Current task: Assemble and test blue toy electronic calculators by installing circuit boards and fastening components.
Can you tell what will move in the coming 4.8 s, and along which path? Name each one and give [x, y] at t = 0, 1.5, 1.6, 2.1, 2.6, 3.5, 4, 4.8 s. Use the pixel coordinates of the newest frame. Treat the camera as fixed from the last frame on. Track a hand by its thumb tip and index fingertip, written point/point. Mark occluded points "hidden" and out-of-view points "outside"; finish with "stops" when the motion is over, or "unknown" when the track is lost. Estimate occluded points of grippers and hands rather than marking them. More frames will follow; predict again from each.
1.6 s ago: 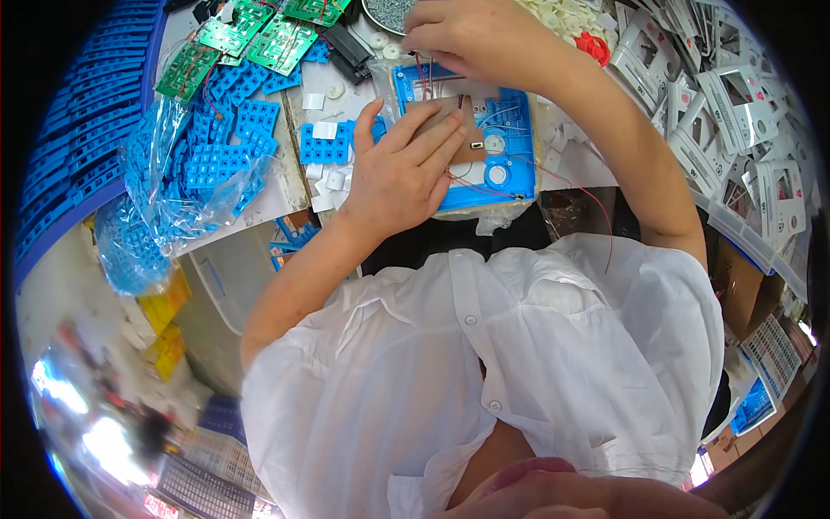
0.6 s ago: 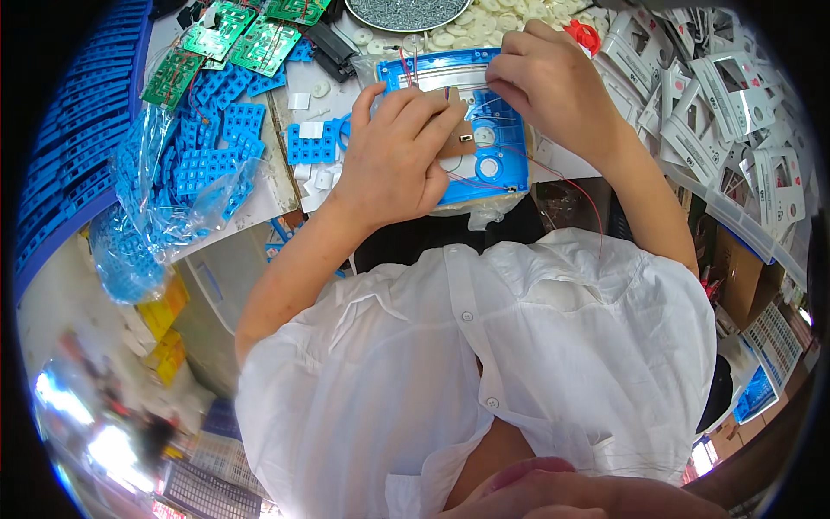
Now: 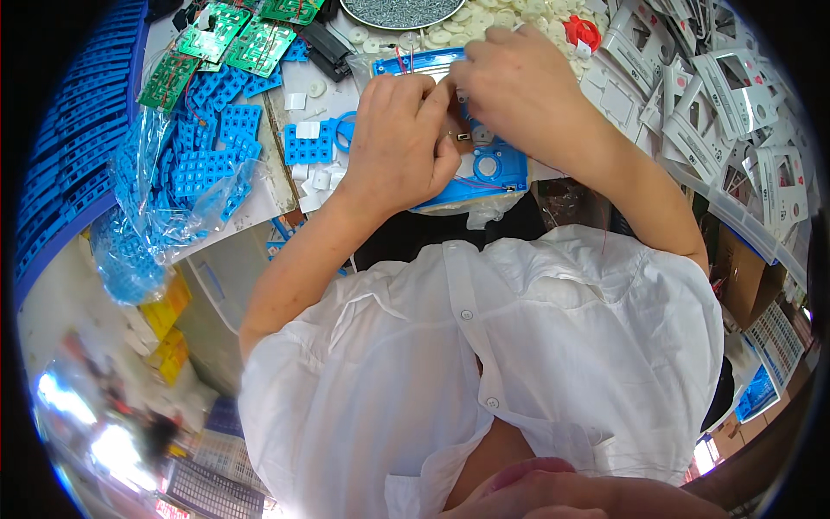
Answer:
small wired contact switch: hidden [468, 105] [469, 104] [464, 104] [463, 97] hidden hidden [454, 93]
left hand: [444, 136]/[456, 85] [422, 133]/[444, 111] [424, 130]/[442, 110] [438, 54]/[427, 47] [448, 93]/[448, 89] [453, 93]/[460, 80] [450, 93]/[451, 82] [436, 80]/[435, 73]
right hand: [478, 92]/[477, 83] [492, 125]/[479, 103] [494, 127]/[478, 104] [498, 130]/[472, 105] [489, 134]/[475, 105] [491, 135]/[477, 108] [487, 134]/[473, 108] [490, 133]/[469, 102]

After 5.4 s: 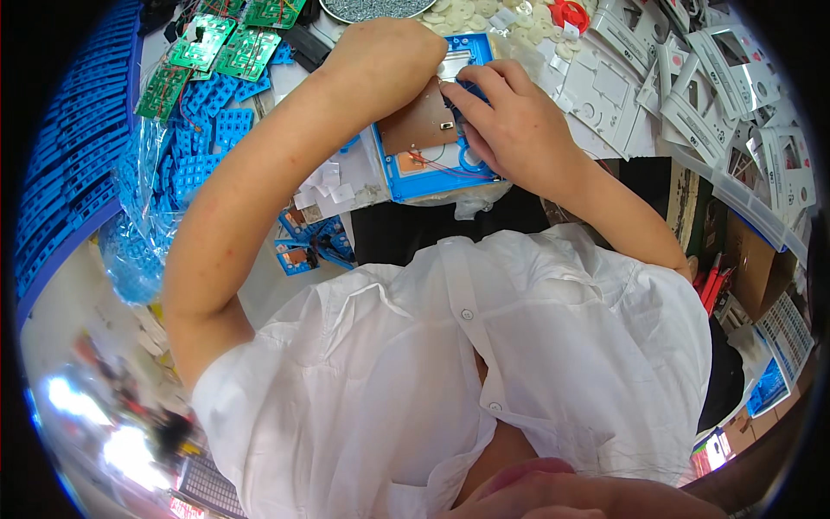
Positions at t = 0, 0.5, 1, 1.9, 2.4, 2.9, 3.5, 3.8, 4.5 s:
small wired contact switch: [440, 80] [440, 75] [427, 70] [401, 61] [403, 55] [405, 71] [410, 82] [405, 74] [388, 83]
black plastic card-slot piece: hidden hidden hidden hidden hidden hidden hidden outside [467, 70]
left hand: [420, 65]/[415, 59] [436, 61]/[424, 54] [378, 47]/[359, 46] [400, 76]/[395, 72] [398, 68]/[399, 65] [396, 84]/[392, 78] [398, 88]/[395, 82] [401, 84]/[397, 77] [379, 95]/[376, 87]
right hand: [472, 122]/[451, 86] [477, 121]/[450, 84] [481, 129]/[450, 87] [418, 64]/[409, 46] [439, 95]/[410, 49] [438, 43]/[387, 12] [416, 29]/outside outside [457, 66]/[469, 30]

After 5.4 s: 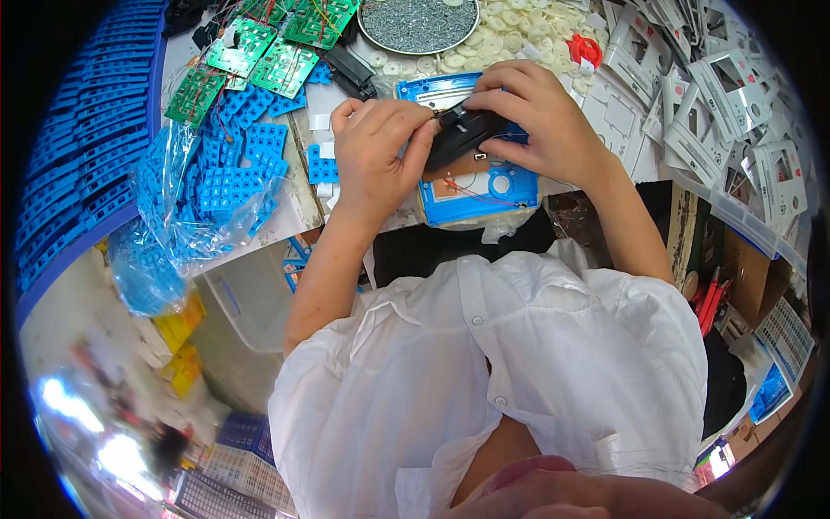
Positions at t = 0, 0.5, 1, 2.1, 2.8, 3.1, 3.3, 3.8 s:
black plastic card-slot piece: [463, 134] [466, 125] [464, 123] [459, 122] [454, 120] [453, 120] stops
left hand: [431, 123]/[429, 119] [433, 121]/[433, 115] [428, 109]/[422, 103] [427, 111]/[416, 109] [432, 109]/[419, 107] [432, 111]/[419, 112] [429, 116]/[417, 116] [437, 112]/[420, 119]
right hand: [495, 142]/[478, 102] [485, 141]/[478, 101] [487, 143]/[477, 103] [485, 139]/[455, 110] stops

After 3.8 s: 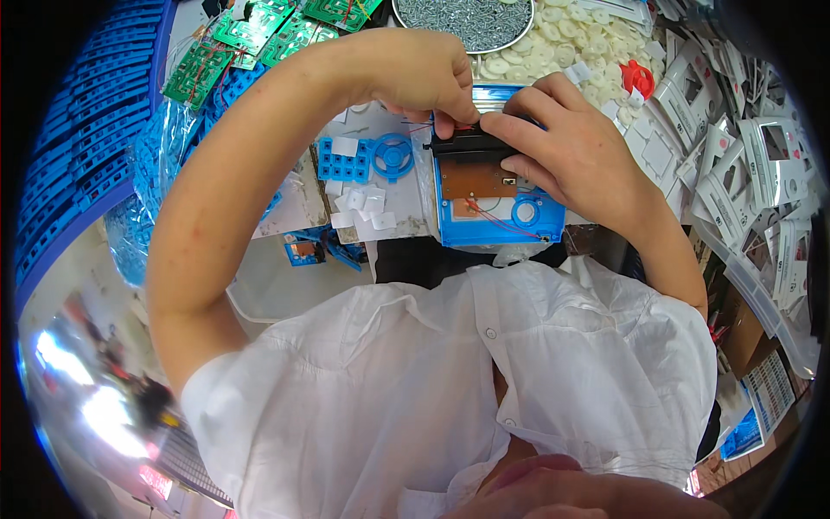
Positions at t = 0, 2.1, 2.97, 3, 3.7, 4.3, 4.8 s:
black plastic card-slot piece: [481, 140] [493, 120] [493, 120] [493, 120] [490, 121] [484, 119] [480, 120]
gray electric screwdriver: hidden hidden [761, 198] [761, 197] [721, 127] [698, 128] [680, 131]
left hand: [470, 122]/[449, 126] [503, 5]/[473, 2] [518, 158]/[515, 144] [521, 156]/[519, 142] [472, 146]/[462, 95] [485, 146]/[479, 98] [483, 143]/[480, 102]

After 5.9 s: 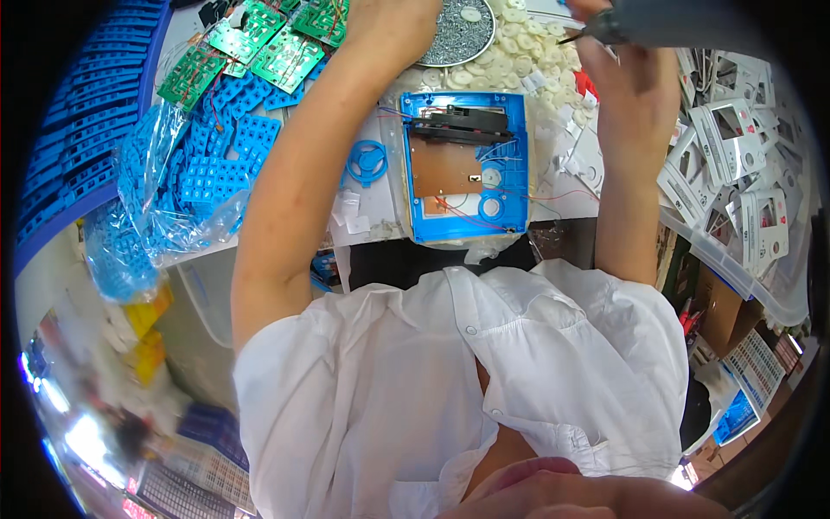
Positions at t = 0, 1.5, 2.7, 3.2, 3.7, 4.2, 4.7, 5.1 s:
black plastic card-slot piece: [460, 126] [479, 97] [466, 111] [468, 112] [481, 112] [480, 112] [477, 112] [472, 111]
gray electric screwdriver: [674, 21] [673, 50] [673, 50] [673, 50] [683, 71] [694, 104] [680, 91] [635, 68]
left hand: [425, 17]/[412, 16] [413, 122]/[406, 115] [435, 156]/[429, 149] [428, 149]/[426, 142] [471, 111]/[470, 106] [488, 119]/[485, 112] [493, 118]/[483, 100] [482, 127]/[473, 104]
right hand: [586, 39]/[604, 1] [502, 96]/[485, 86] [487, 130]/[485, 87] [496, 129]/[493, 85] unknown

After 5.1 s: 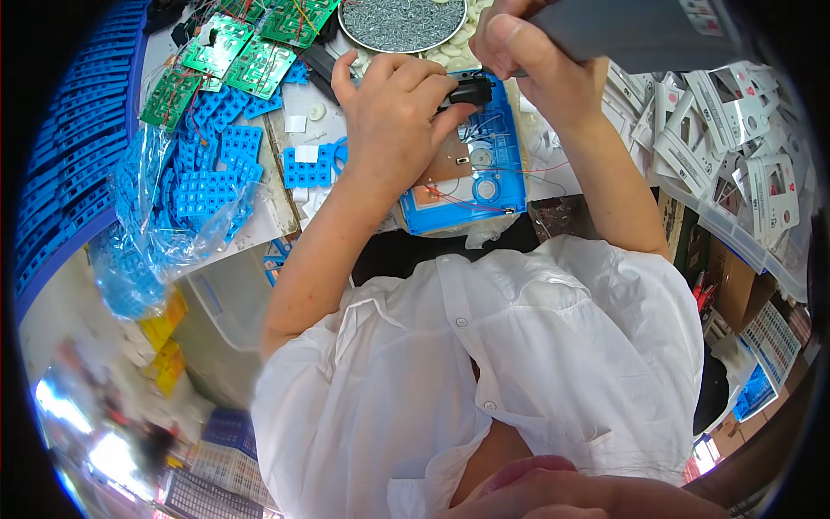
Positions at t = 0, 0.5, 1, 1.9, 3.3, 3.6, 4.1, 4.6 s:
blue toy calculator casing: [454, 153] [454, 153] [455, 164] [287, 314] hidden hidden hidden hidden
brown circuit board: [434, 151] [434, 151] [421, 181] [290, 317] hidden hidden hidden hidden
black plastic card-slot piece: [447, 93] [446, 95] [409, 93] [289, 340] hidden hidden hidden hidden
gray electric screwdriver: [616, 29] [613, 23] [687, 31] hidden hidden hidden hidden hidden
blue plastic ring part: hidden hidden hidden hidden [457, 145] [477, 172] [473, 152] [478, 154]
left hand: [464, 109]/[451, 86] [464, 110]/[450, 83] [419, 115]/[393, 84] [286, 320]/[285, 317] [447, 151]/[449, 114] [454, 164]/[449, 133] [461, 196]/[479, 166] [461, 203]/[482, 174]
right hand: [487, 29]/[506, 17] [496, 27]/outside unknown

